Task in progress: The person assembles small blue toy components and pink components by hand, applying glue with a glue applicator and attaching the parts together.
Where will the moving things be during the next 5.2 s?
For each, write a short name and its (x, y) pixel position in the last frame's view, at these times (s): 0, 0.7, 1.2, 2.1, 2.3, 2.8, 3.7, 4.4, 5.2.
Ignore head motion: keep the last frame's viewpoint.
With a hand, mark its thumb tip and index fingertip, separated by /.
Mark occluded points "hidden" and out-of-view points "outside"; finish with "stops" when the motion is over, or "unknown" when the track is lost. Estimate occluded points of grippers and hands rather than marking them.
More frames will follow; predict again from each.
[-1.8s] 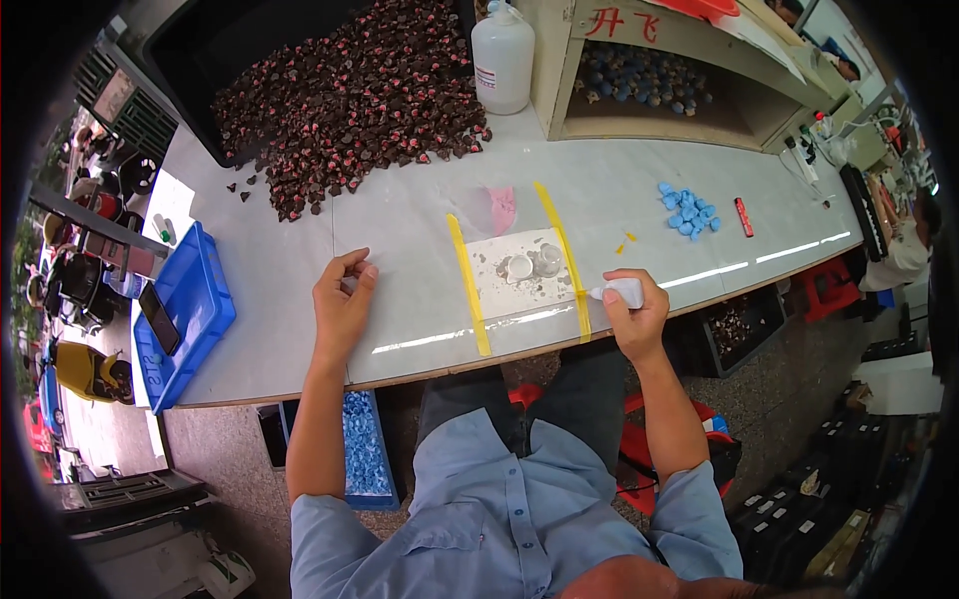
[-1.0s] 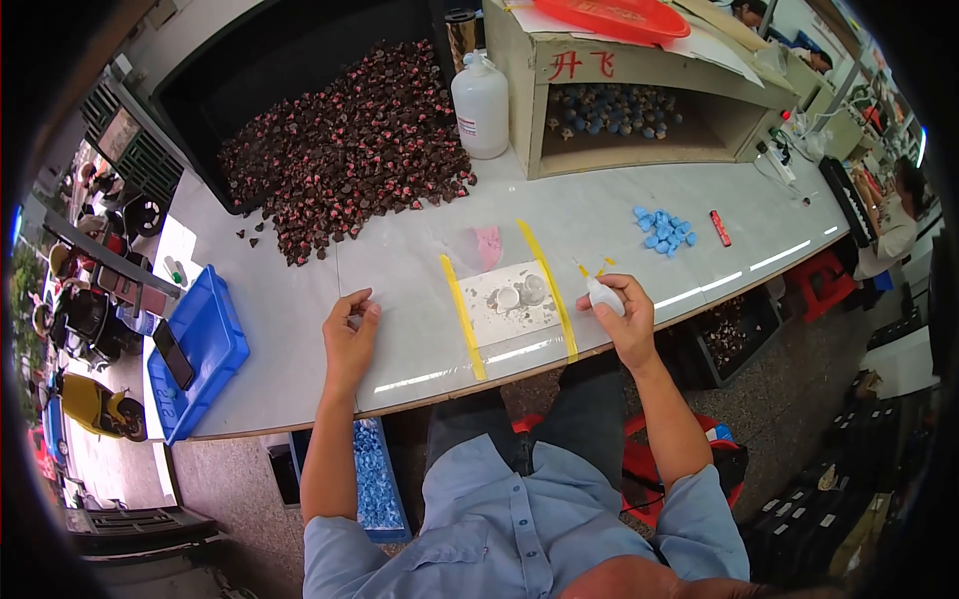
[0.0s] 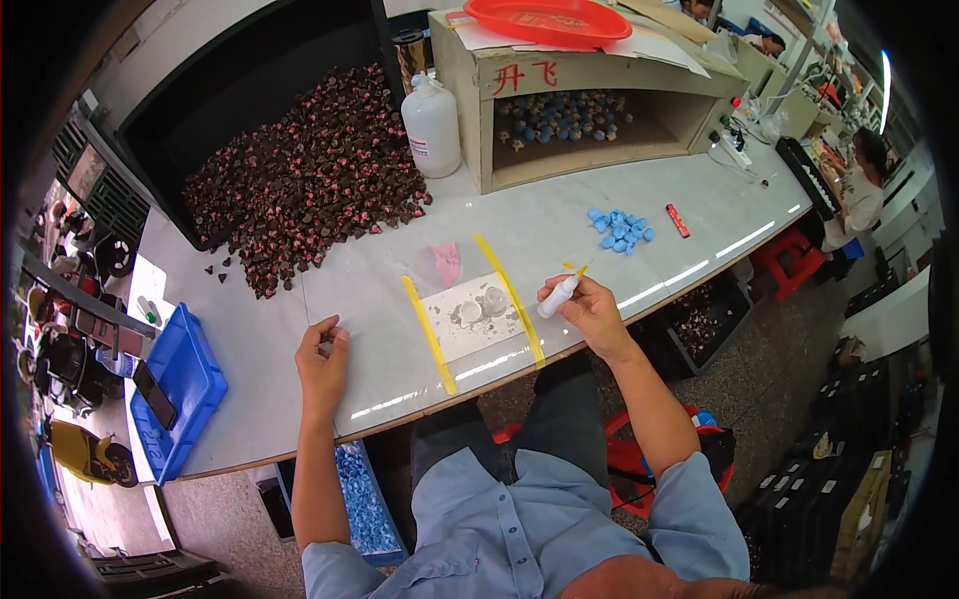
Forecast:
small white glue bottle with yellow tip: (557, 297) (528, 244) (524, 232) stops
small yellow glue nozzle: (552, 279) (552, 279) (552, 279) (552, 279) (552, 279) (520, 271) hidden hidden hidden
right hand: (557, 305)/(550, 283) (525, 253)/(538, 236) (584, 241)/(587, 237) (555, 275)/(567, 272) (559, 269)/(571, 264) (530, 258)/(537, 254) (539, 252)/(542, 247) (558, 266)/(552, 257) (705, 213)/(709, 211)

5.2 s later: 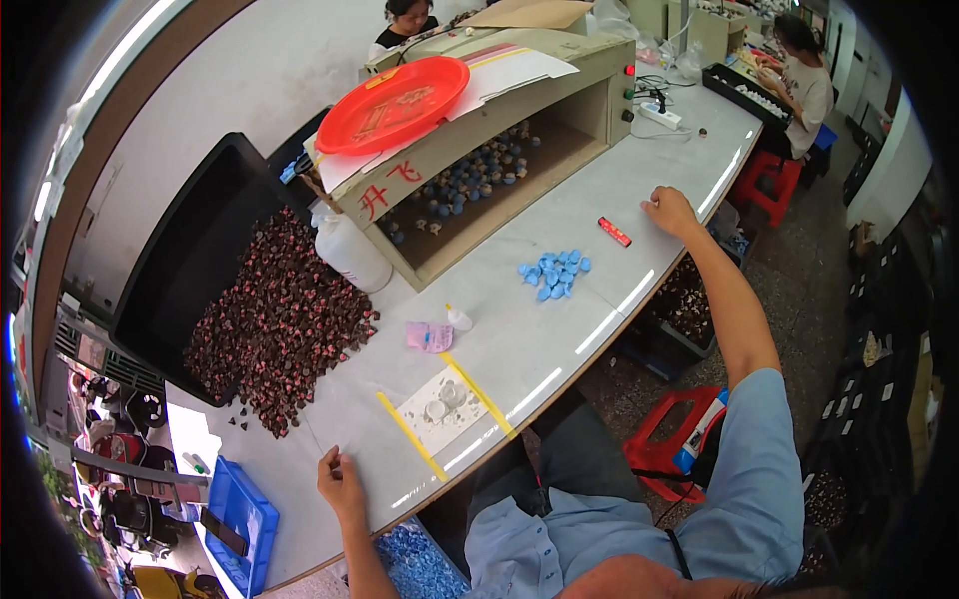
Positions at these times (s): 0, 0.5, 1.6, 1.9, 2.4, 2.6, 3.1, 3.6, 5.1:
left hand: (347, 457)/(339, 448) (348, 478)/(335, 468) (349, 478)/(341, 467) (351, 472)/(343, 463) (356, 467)/(346, 457) (357, 472)/(349, 462) (356, 472)/(349, 462) (358, 473)/(350, 463) (362, 439)/(375, 428)
right hand: (652, 200)/(656, 195) (634, 119)/(645, 113) (632, 115)/(636, 125) (639, 127)/(648, 124) (464, 184)/(463, 154) (437, 183)/(439, 153) (444, 185)/(442, 161) (444, 149)/(440, 128) (568, 306)/(579, 306)

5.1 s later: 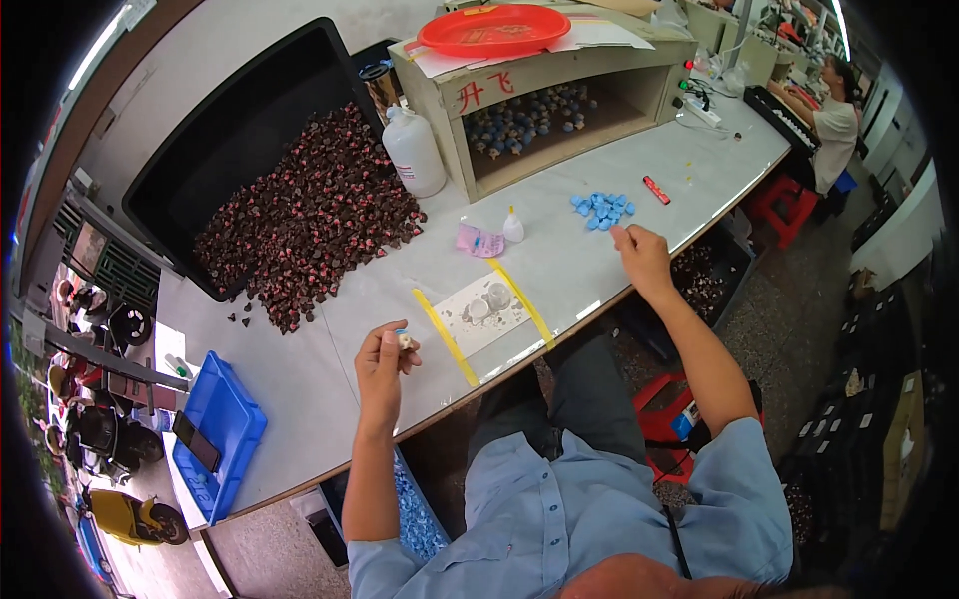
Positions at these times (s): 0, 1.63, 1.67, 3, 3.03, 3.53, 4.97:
small toy figure with blue head: (405, 341) (452, 369) (451, 370) (453, 370) (454, 369) (454, 377) (459, 375)
small blue toy cap piece: (616, 229) (456, 363) (455, 364) (460, 368) (461, 366) (459, 377) (464, 373)
left hand: (392, 331)/(405, 324) (451, 376)/(452, 350) (451, 376)/(452, 351) (458, 380)/(458, 357) (457, 378)/(458, 355) (455, 386)/(458, 364) (461, 386)/(460, 361)
right hand: (611, 239)/(619, 243) (459, 379)/(459, 351) (458, 380)/(459, 352) (468, 370)/(459, 354) (469, 369)/(459, 352) (460, 382)/(449, 363) (469, 379)/(467, 358)

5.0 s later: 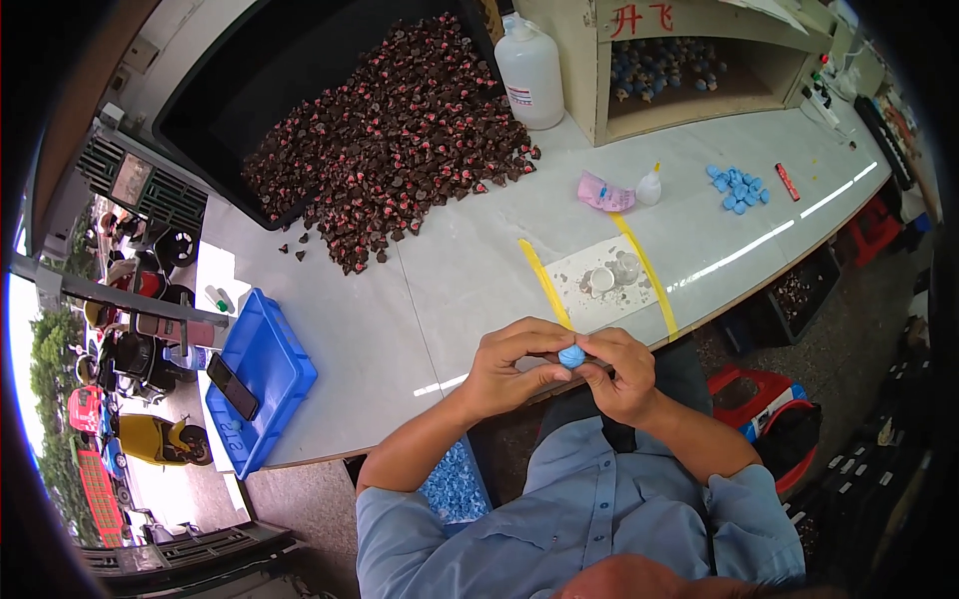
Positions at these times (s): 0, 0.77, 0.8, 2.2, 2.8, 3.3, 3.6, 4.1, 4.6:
small toy figure with blue head: (568, 358) (563, 358) (562, 358) (535, 341) (543, 348) (554, 361) (559, 357) stops
small blue toy cap piece: (574, 356) (569, 357) (568, 357) (541, 340) (548, 347) (562, 362) (566, 357) (568, 353) (567, 349)
left hand: (567, 370)/(572, 340) (564, 364)/(566, 345) (563, 363)/(565, 345) (526, 344)/(532, 329) (538, 351)/(543, 336) (562, 383)/(560, 346) (565, 376)/(559, 343) (565, 368)/(563, 339) (551, 355)/(553, 337)
right hand: (578, 364)/(582, 340) (571, 363)/(578, 345) (570, 362)/(578, 345) (541, 350)/(552, 329) (548, 358)/(556, 337) (562, 369)/(568, 342) (572, 361)/(568, 333) (572, 359)/(565, 333) (576, 357)/(575, 332)

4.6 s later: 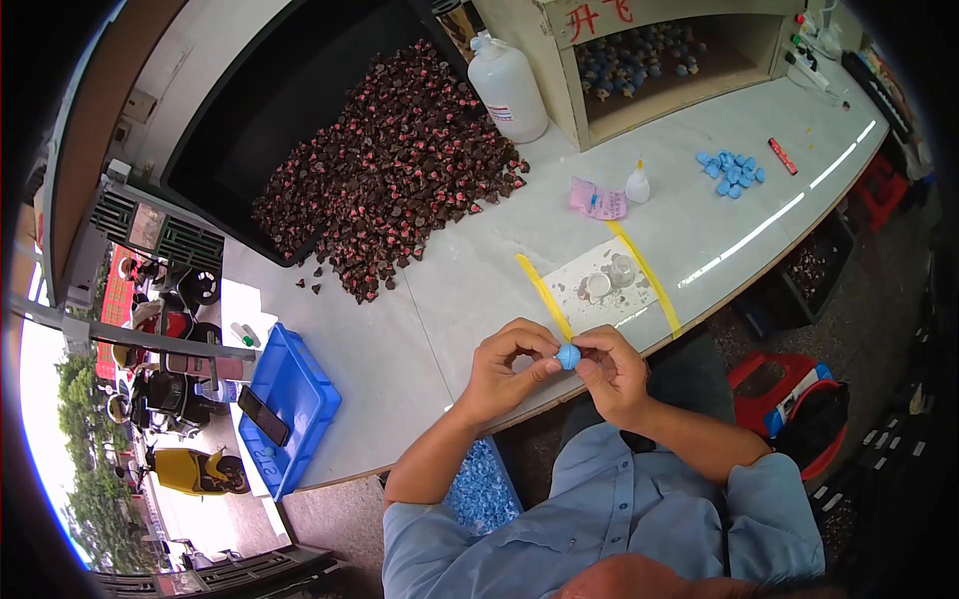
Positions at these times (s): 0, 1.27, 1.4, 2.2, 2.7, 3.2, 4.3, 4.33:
right hand: (580, 363)/(576, 340) (569, 373)/(565, 348) (565, 378)/(560, 346) (567, 375)/(568, 348) (567, 374)/(574, 349) (572, 373)/(580, 347) stops

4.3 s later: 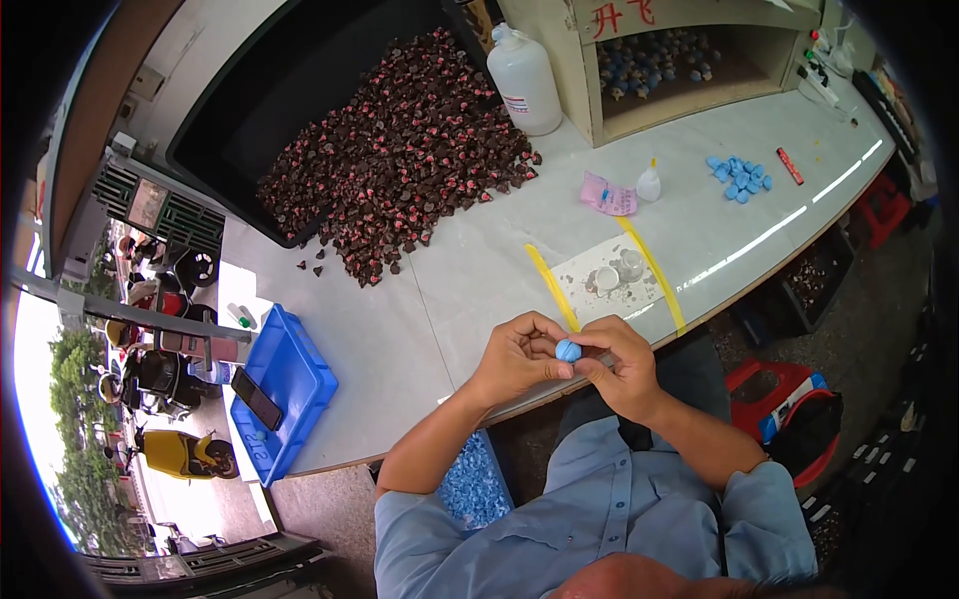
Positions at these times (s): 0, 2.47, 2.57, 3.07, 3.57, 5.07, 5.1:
left hand: (569, 366)/(569, 330) (557, 353)/(570, 321) (558, 354)/(572, 321) (561, 353)/(572, 317) (565, 357)/(572, 319) (559, 349)/(572, 319) (559, 349)/(573, 319)

